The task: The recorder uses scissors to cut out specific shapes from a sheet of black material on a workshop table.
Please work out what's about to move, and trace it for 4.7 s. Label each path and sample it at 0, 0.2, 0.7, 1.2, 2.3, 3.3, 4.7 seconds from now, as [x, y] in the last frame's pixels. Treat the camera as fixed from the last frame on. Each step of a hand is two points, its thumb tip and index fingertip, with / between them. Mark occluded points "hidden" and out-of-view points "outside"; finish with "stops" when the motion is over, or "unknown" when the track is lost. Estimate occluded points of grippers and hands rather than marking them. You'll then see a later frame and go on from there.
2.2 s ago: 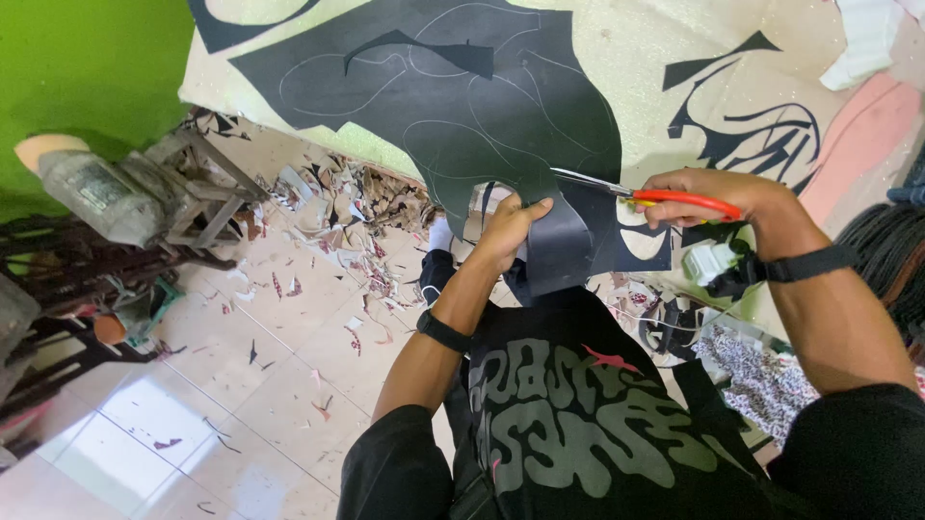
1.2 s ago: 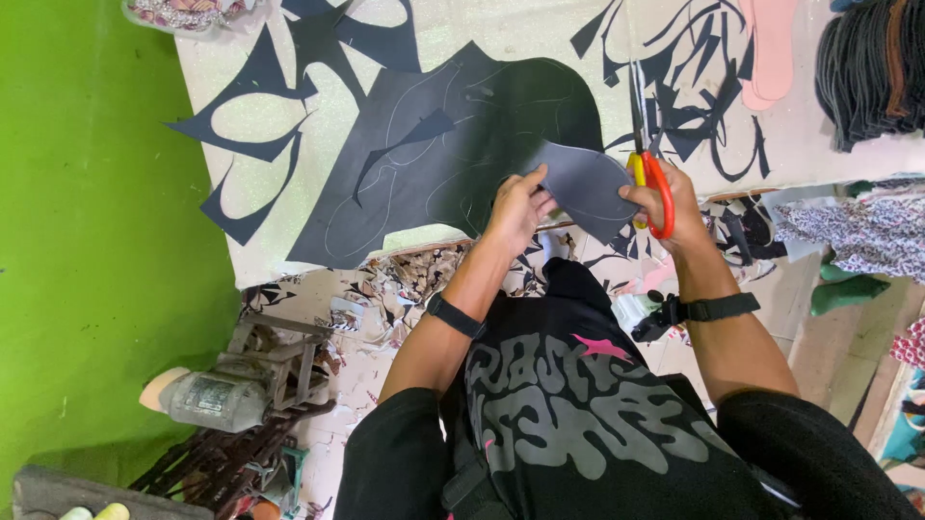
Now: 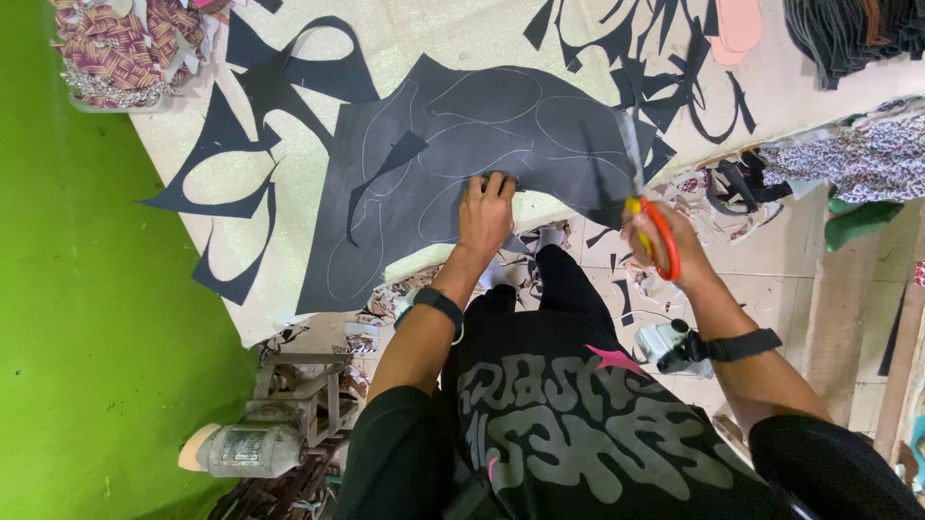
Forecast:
scissors with red and yellow handles: [640, 202] [592, 260] [560, 243] [552, 231] [551, 228] [549, 221] [547, 205]
left hand: [503, 200]/[510, 181] [504, 198]/[510, 183] [503, 198]/[509, 182] [513, 199]/[518, 180] [520, 194]/[523, 188] stops
right hand: [636, 216]/[628, 217] [606, 265]/[587, 274] [567, 247]/[553, 267] [556, 238]/[542, 254] [562, 227]/[541, 251] [556, 223]/[541, 248] [560, 199]/[534, 233]

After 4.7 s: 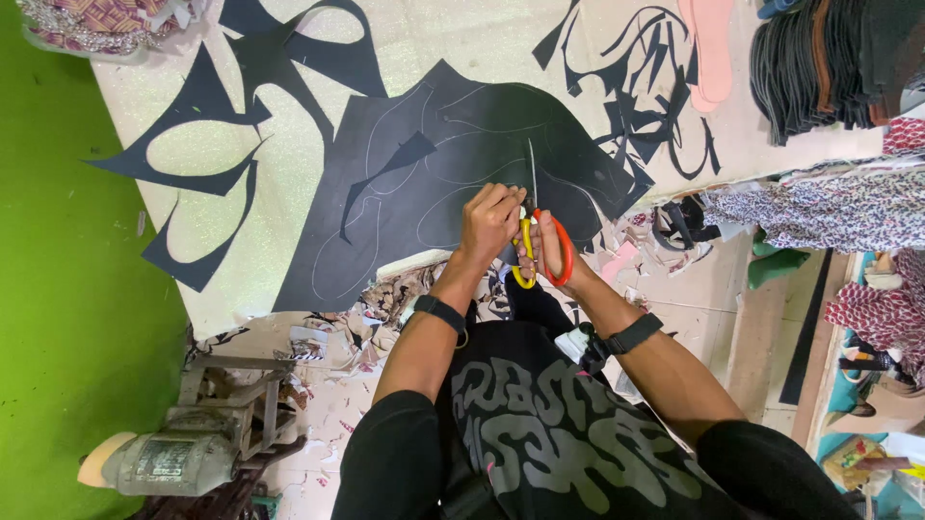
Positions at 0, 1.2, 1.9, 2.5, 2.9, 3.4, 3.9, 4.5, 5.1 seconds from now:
scissors with red and yellow handles: [535, 214] [535, 202] [651, 180] [612, 167] [601, 144] [572, 138] [563, 142] [566, 139] [646, 13]
large black sheet with traced outlines: [451, 170] [443, 166] [414, 165] [373, 170] [373, 166] [374, 170] [375, 170] [372, 171] [367, 186]
black piece with one sole outline: hidden hidden [566, 206] [554, 215] [546, 214] [550, 221] [541, 228] [556, 222] [558, 84]
left hand: [519, 198]/[523, 191] [513, 200]/[522, 189] [523, 194]/[514, 202] [525, 194]/[514, 206] [521, 193]/[513, 188] [530, 196]/[527, 188] [534, 196]/[530, 202] [540, 192]/[534, 180] [526, 104]/[492, 85]
right hand: [549, 209]/[518, 240] [548, 201]/[523, 232] [673, 185]/[644, 217] [628, 180]/[617, 188] [617, 147]/[616, 163] [589, 132]/[589, 152] [585, 134]/[586, 158] [585, 134]/[583, 152] [656, 75]/[616, 57]

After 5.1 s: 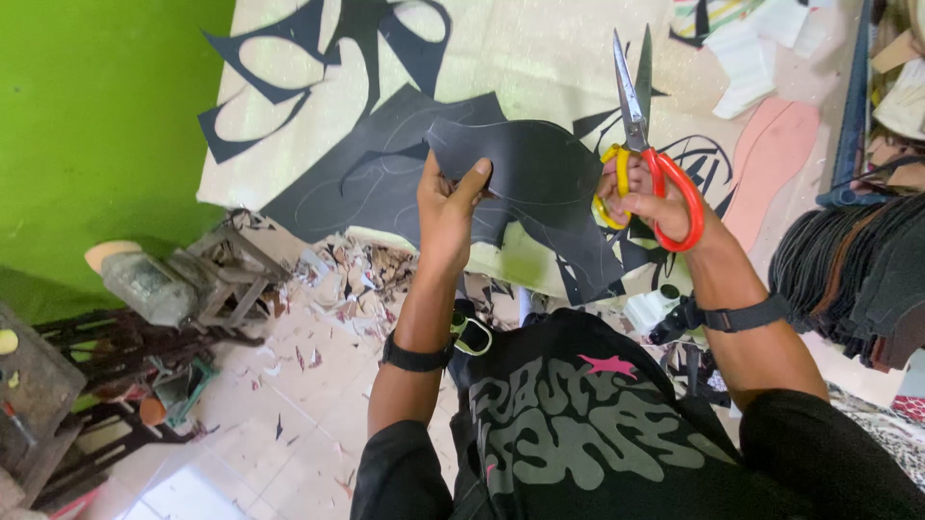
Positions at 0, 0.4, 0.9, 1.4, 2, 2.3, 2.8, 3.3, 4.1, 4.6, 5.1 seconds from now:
scissors with red and yellow handles: [639, 147] [658, 101] [729, 71] [616, 97] [540, 256] [592, 264] [687, 288] [709, 306] [694, 326] [706, 339] [703, 337]
black piece with one sole outline: [528, 163] [525, 109] [553, 95] [438, 49] [453, 30] [525, 51] [635, 93] [647, 126] [634, 122] [697, 124] [689, 127]
left hand: [486, 164]/[475, 137] [472, 131]/[455, 112] [433, 157]/[430, 133] [440, 148]/[451, 121] [504, 130]/[485, 73] [583, 161]/[555, 87] [686, 206]/[656, 149] [706, 222]/[684, 178] [689, 243]/[672, 177] [708, 262]/[706, 198] [708, 270]/[710, 203]
right hand: [622, 201]/[604, 171] [595, 172]/[609, 127] [626, 130]/[673, 81] [553, 145]/[574, 102] [518, 319]/[528, 228] [566, 330]/[564, 245] [679, 361]/[647, 257] [740, 398]/[649, 279] [707, 412]/[651, 320] [725, 441]/[660, 324] [723, 447]/[648, 320]

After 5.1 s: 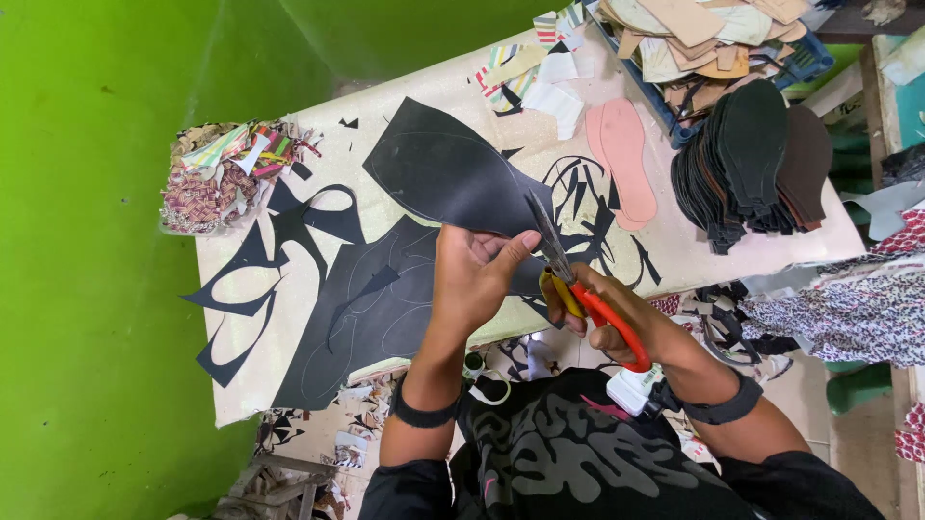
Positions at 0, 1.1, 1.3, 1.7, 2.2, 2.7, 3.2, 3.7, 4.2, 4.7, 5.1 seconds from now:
scissors with red and yellow handles: [569, 280] [555, 266] [557, 269] [557, 266] [556, 271] [551, 275] [550, 279] [561, 281] [569, 284] [578, 278] [581, 274]
black piece with one sole outline: [448, 170] [427, 158] [430, 162] [433, 161] [438, 173] [442, 189] [443, 198] [459, 197] [459, 197] [469, 192] [470, 189]
left hand: [533, 237]/[504, 199] [505, 214]/[508, 204] [506, 211]/[511, 201] [507, 212]/[515, 203] [507, 223]/[517, 219] [511, 237]/[518, 233] [512, 243]/[516, 238] [525, 248]/[529, 240] [523, 236]/[527, 229] [534, 232]/[542, 236] [539, 228]/[542, 224]
right hand: [607, 342]/[548, 294] [580, 326]/[550, 291] [590, 326]/[544, 289] [579, 324]/[530, 269] [580, 336]/[530, 273] [574, 340]/[519, 279] [574, 334]/[519, 280] [570, 332]/[537, 291] [596, 337]/[529, 268] [612, 340]/[543, 277] [614, 353]/[545, 270]

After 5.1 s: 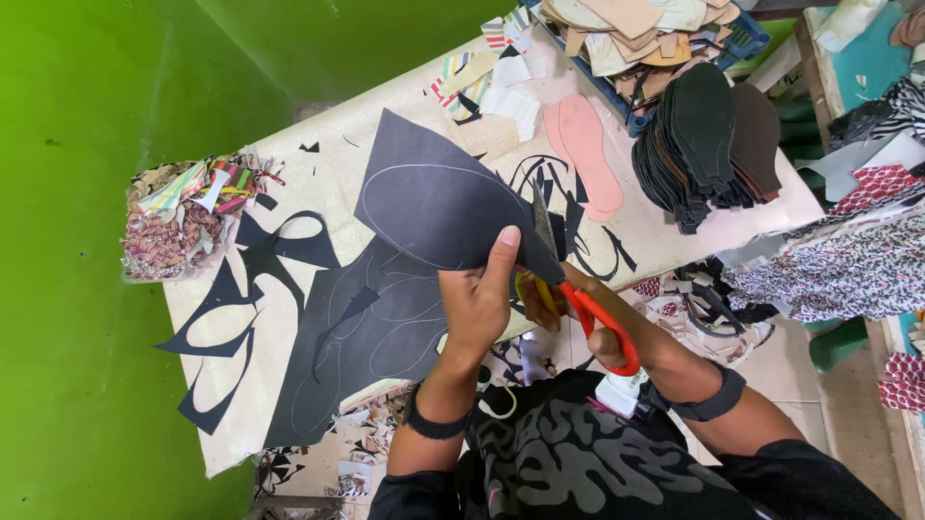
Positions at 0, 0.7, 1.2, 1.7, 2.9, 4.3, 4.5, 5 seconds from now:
black piece with one sole outline: [438, 202] [442, 206] [449, 204] [453, 201] [463, 194] [448, 196] [446, 195] [435, 196]
left hand: [511, 234]/[514, 229] [512, 236]/[515, 234] [513, 238]/[516, 233] [520, 239]/[520, 235] [523, 244]/[526, 237] [499, 225]/[489, 213] [499, 225]/[489, 213] [489, 221]/[480, 207]
right hand: [598, 351]/[523, 274] [595, 335]/[519, 281] [589, 332]/[525, 274] [600, 324]/[525, 269] [610, 322]/[531, 275] [583, 330]/[530, 248] [570, 325]/[526, 263] [582, 349]/[536, 251]

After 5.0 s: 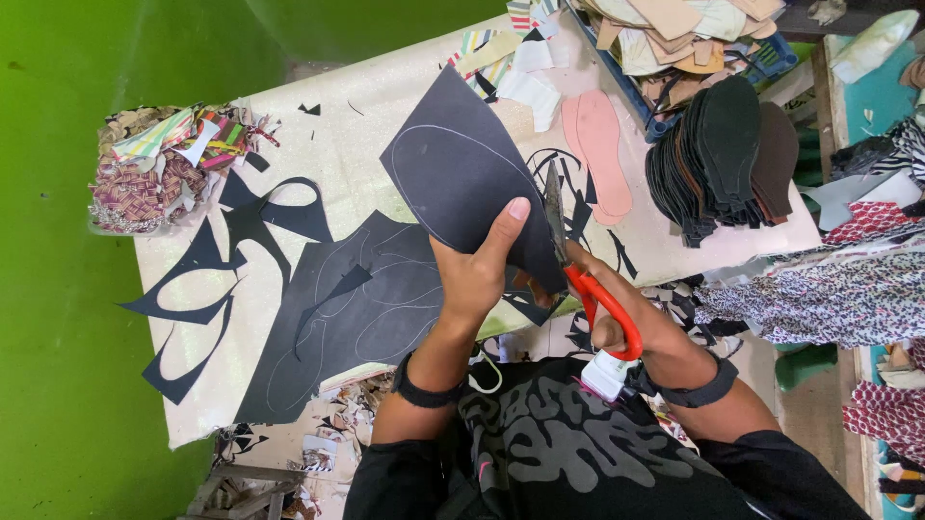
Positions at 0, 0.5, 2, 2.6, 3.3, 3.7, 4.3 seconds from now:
scissors with red and yellow handles: [567, 260] [568, 260] [600, 269] [527, 268] [440, 261] [445, 251] [436, 313]
black piece with one sole outline: [462, 173] [466, 176] [382, 195] [273, 244] [147, 264] [147, 256] [256, 230]
left hand: [520, 206]/[509, 190] [524, 209]/[516, 197] [440, 228]/[429, 213] [319, 268]/[313, 247] [167, 293]/[184, 267] [172, 290]/[168, 266] [265, 265]/[258, 234]
right hand: [606, 347]/[551, 241] [605, 344]/[524, 257] [594, 312]/[599, 293] [515, 300]/[523, 269] [428, 296]/[472, 274] [439, 271]/[462, 261] [430, 353]/[440, 306]

